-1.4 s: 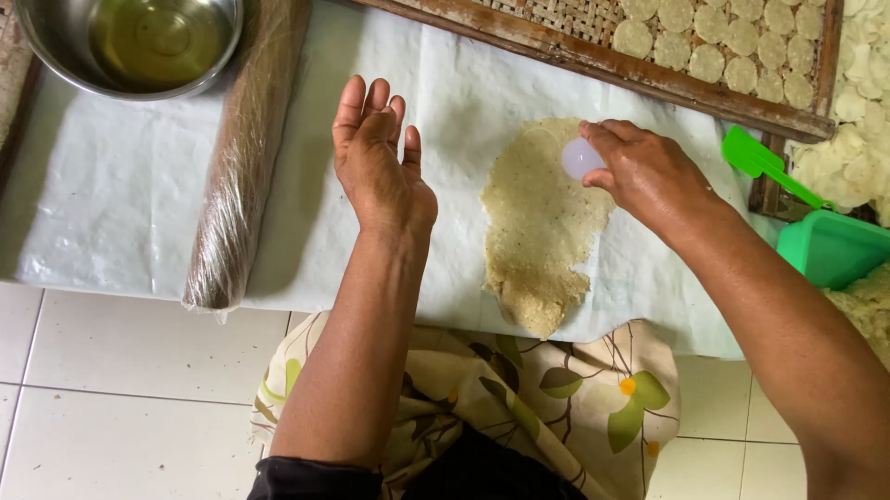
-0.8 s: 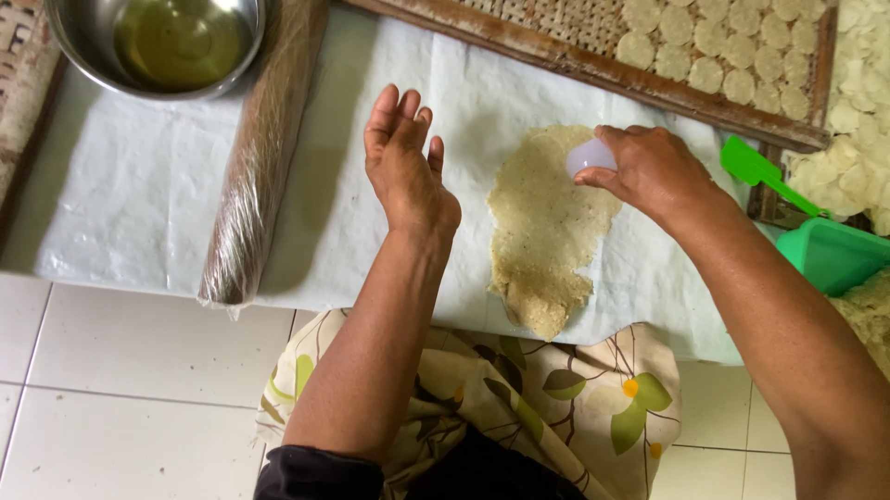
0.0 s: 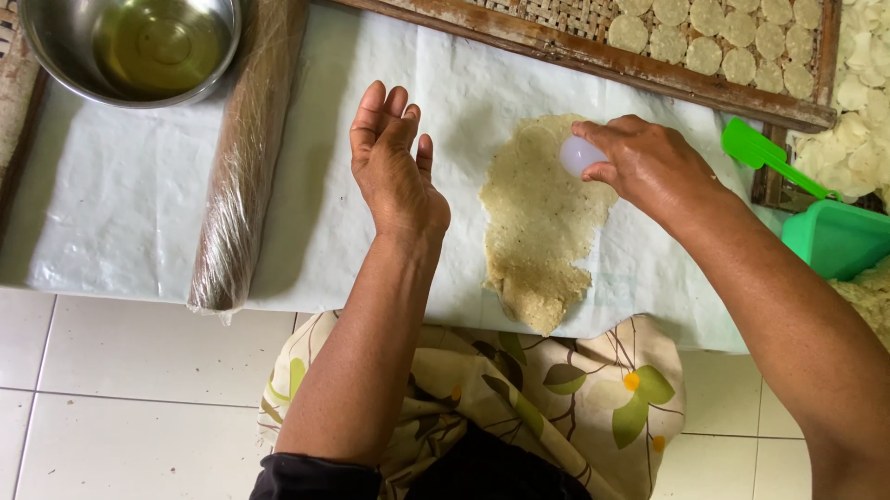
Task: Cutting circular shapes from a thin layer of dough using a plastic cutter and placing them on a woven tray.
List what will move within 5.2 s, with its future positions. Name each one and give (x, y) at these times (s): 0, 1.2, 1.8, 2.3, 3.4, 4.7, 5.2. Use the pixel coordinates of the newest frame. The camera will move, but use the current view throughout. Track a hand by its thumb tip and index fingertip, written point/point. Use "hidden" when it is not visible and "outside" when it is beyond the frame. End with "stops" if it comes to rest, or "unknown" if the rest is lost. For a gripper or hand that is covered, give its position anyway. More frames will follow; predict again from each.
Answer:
small translucent plastic cutter cup: (583, 154) (535, 180) (509, 184) (503, 187) (508, 180) (605, 155) (574, 187)
left hand: (405, 117)/(383, 86) (404, 119)/(379, 86) (407, 119)/(382, 85) (408, 120)/(384, 85) (416, 120)/(387, 88) stops
right hand: (589, 177)/(580, 129) (544, 208)/(530, 146) (518, 212)/(505, 151) (544, 200)/(489, 172) (504, 205)/(508, 147) (607, 184)/(600, 123) (581, 212)/(575, 157)

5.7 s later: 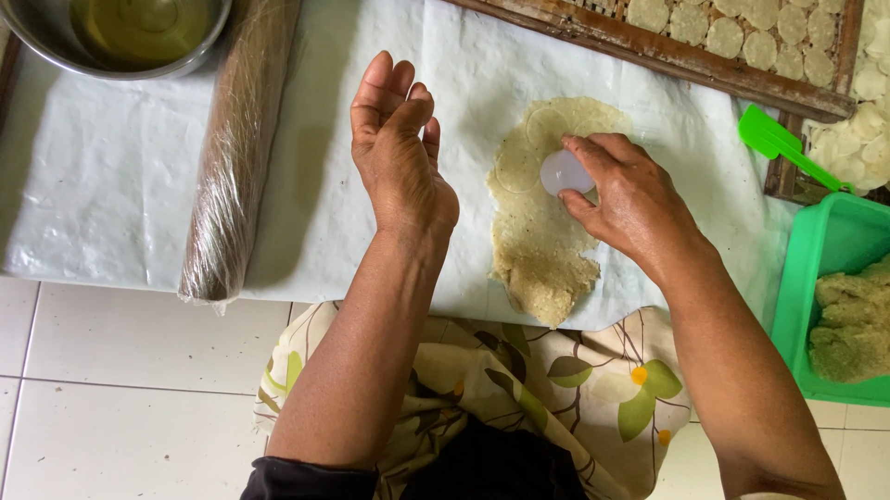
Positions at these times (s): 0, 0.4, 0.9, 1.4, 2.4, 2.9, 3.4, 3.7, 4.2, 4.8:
small translucent plastic cutter cup: (566, 174) (561, 175) (564, 175) (568, 177) (568, 176) (569, 171) (694, 151) (651, 175) (621, 178) (615, 173)
left hand: (419, 101)/(388, 57) (424, 104)/(393, 60) (431, 105)/(398, 64) (437, 106)/(402, 64) (434, 108)/(401, 59) (441, 106)/(405, 59) (412, 99)/(370, 49) (415, 98)/(369, 51) (420, 100)/(382, 55) (433, 103)/(397, 50)
right hand: (571, 200)/(569, 139) (573, 199)/(568, 144) (557, 198)/(583, 144) (574, 204)/(578, 144) (581, 201)/(563, 149) (566, 196)/(577, 140) (693, 186)/(716, 118) (649, 207)/(654, 144) (629, 203)/(620, 149) (620, 196)/(625, 140)

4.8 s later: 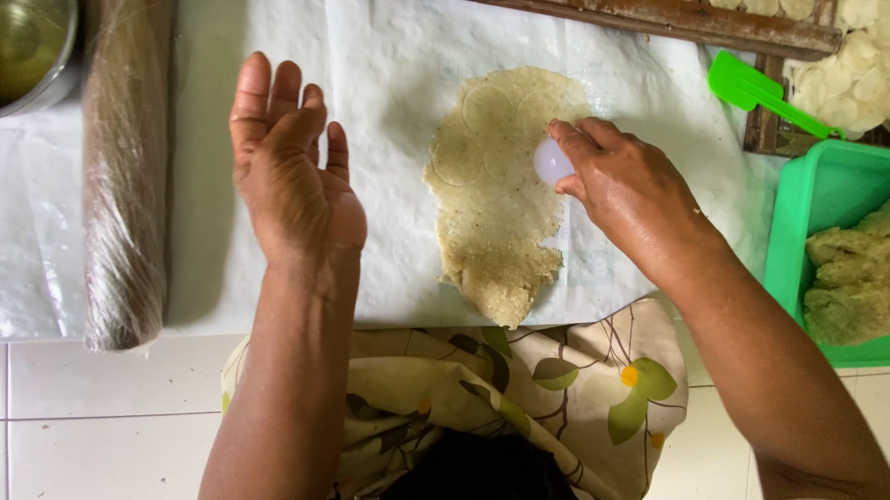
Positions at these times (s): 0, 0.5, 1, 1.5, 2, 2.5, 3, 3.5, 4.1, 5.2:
small translucent plastic cutter cup: (555, 161) (554, 160) (555, 161) (557, 161) (557, 196) (538, 206) (531, 200) (526, 201) (535, 199) (484, 209)
left hand: (316, 114)/(261, 58) (325, 116)/(281, 67) (333, 113)/(290, 66) (339, 113)/(292, 66) (330, 104)/(286, 57) (338, 105)/(292, 59) (335, 103)/(292, 61) (346, 108)/(298, 61) (351, 107)/(304, 61) (357, 108)/(307, 59)
right hand: (563, 186)/(562, 123) (549, 189)/(569, 123) (555, 188)/(562, 123) (563, 190)/(560, 126) (564, 230)/(555, 161) (546, 237)/(535, 176) (540, 230)/(536, 164) (547, 231)/(526, 171) (542, 231)/(539, 168) (495, 237)/(477, 174)

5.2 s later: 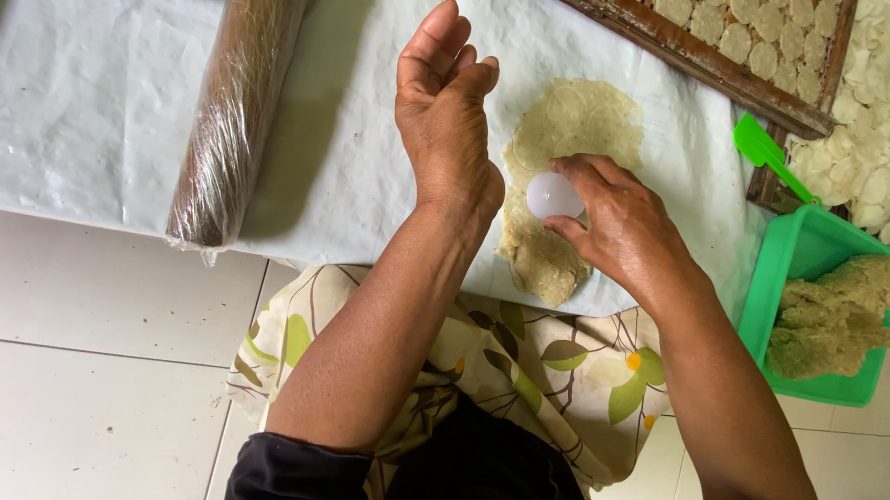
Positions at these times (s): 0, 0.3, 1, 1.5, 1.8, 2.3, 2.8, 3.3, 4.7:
small translucent plastic cutter cup: (553, 196) (547, 191) (538, 182) (537, 181) (534, 181) (536, 182) (540, 186) (720, 205) (742, 216)
left hand: (487, 70)/(451, 13) (487, 71)/(454, 15) (478, 67)/(443, 12) (477, 69)/(441, 11) (478, 68)/(444, 9) (477, 67)/(443, 14) (486, 64)/(449, 7) (486, 36)/outside (494, 54)/outside
right hand: (556, 224)/(557, 163) (549, 220)/(551, 159) (540, 212)/(557, 149) (529, 207)/(568, 159) (536, 213)/(553, 157) (520, 210)/(564, 167) (538, 219)/(541, 153) (698, 227)/(731, 179) (626, 102)/(612, 78)

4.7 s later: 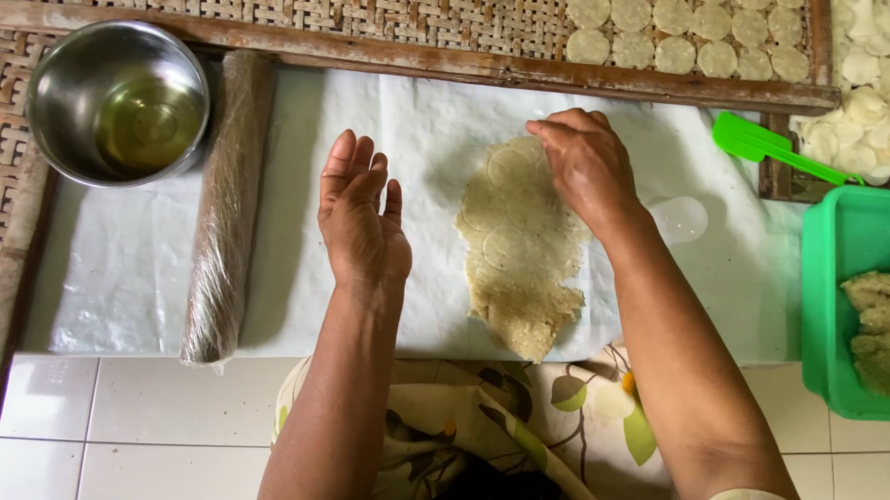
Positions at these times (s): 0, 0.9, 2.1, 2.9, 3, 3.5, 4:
small scrap of dough: hidden hidden (544, 143) (605, 159) (590, 160) (585, 166) (610, 190)
left hand: (379, 166)/(345, 134) (399, 168)/(366, 133) (510, 164)/(510, 115) (413, 191)/(412, 156) (395, 194)/(395, 154) (385, 200)/(377, 161) (393, 210)/(382, 159)
right hand: (549, 141)/(528, 127) (526, 153)/(520, 141) (552, 139)/(544, 131) (630, 145)/(620, 136) (605, 152)/(594, 144) (597, 174)/(591, 160) (630, 181)/(616, 184)

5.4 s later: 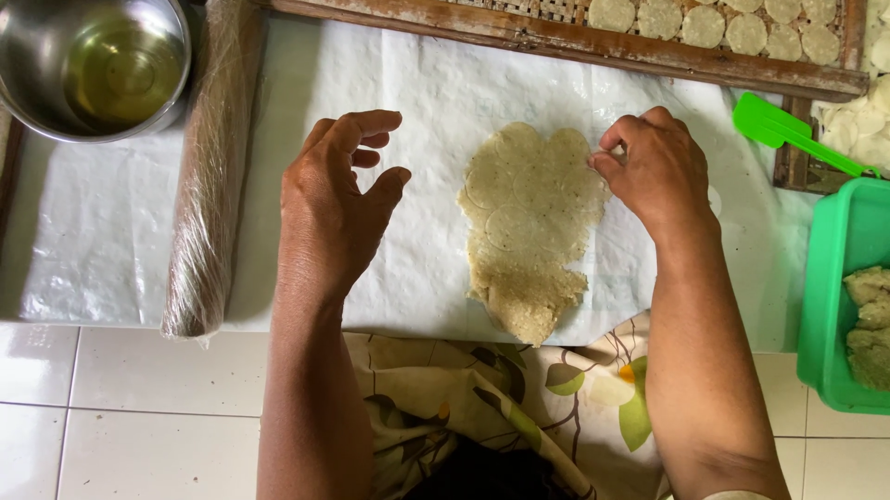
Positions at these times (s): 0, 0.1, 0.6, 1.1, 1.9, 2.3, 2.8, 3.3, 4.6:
small translucent plastic cutter cup: (693, 208) (693, 208) (693, 208) (693, 208) (693, 208) (693, 208) (689, 217) (640, 197) (687, 212)
small scrap of dough: (601, 157) (603, 161) (641, 177) (630, 235) (535, 305) stops
left hand: (401, 184)/(394, 123) (401, 185)/(394, 124) (405, 187)/(394, 126) (408, 188)/(395, 125) (418, 189)/(408, 129) (419, 189)/(408, 131) (419, 189)/(408, 131) (421, 186)/(411, 130) (414, 176)/(409, 128)
right hand: (598, 160)/(611, 157) (605, 164)/(615, 157) (655, 189)/(646, 167) (664, 236)/(644, 232) (543, 321)/(535, 311) (588, 328)/(546, 299) (678, 237)/(688, 188) (635, 224)/(636, 165) (697, 219)/(692, 181)

